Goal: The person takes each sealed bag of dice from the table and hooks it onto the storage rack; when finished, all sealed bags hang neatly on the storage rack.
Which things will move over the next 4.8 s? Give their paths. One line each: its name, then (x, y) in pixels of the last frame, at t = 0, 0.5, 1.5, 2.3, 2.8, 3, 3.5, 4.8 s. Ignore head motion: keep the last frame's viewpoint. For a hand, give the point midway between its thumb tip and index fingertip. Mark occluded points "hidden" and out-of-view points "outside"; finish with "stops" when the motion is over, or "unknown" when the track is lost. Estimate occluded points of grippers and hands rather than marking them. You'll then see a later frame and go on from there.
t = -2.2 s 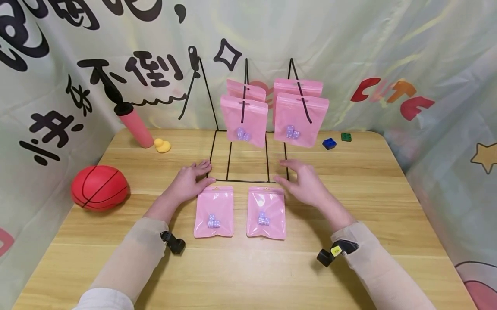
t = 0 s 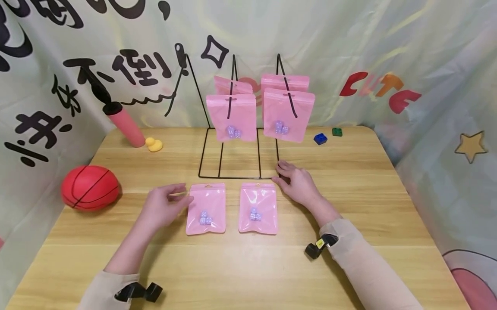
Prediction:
pink sealed bag of dice: (207, 209) (207, 209) (207, 196) (178, 163) (169, 142) (170, 140) (177, 135) (183, 110)
left hand: (192, 192) (196, 204) (195, 195) (165, 167) (157, 145) (158, 142) (165, 137) (173, 110)

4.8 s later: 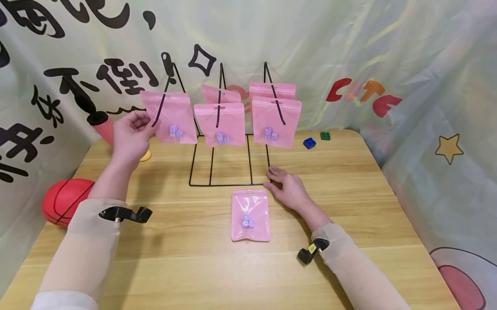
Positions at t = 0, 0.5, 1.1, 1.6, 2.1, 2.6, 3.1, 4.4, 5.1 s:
pink sealed bag of dice: (251, 216) (251, 216) (251, 216) (251, 216) (251, 216) (251, 215) (248, 212) (216, 181) (168, 156)
left hand: (161, 118) (160, 115) (154, 132) (196, 180) (226, 206) (238, 212) (237, 210) (201, 182) (153, 159)

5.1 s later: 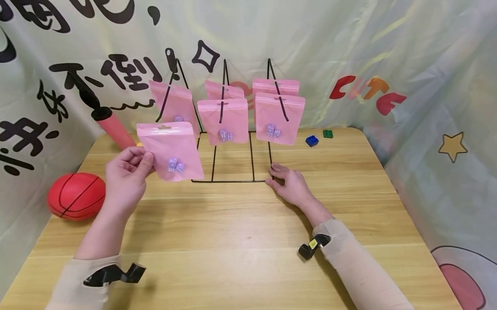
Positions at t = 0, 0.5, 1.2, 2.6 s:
pink sealed bag of dice: (171, 152) (162, 145) (167, 137) hidden
left hand: (157, 154) (148, 146) (153, 137) unknown

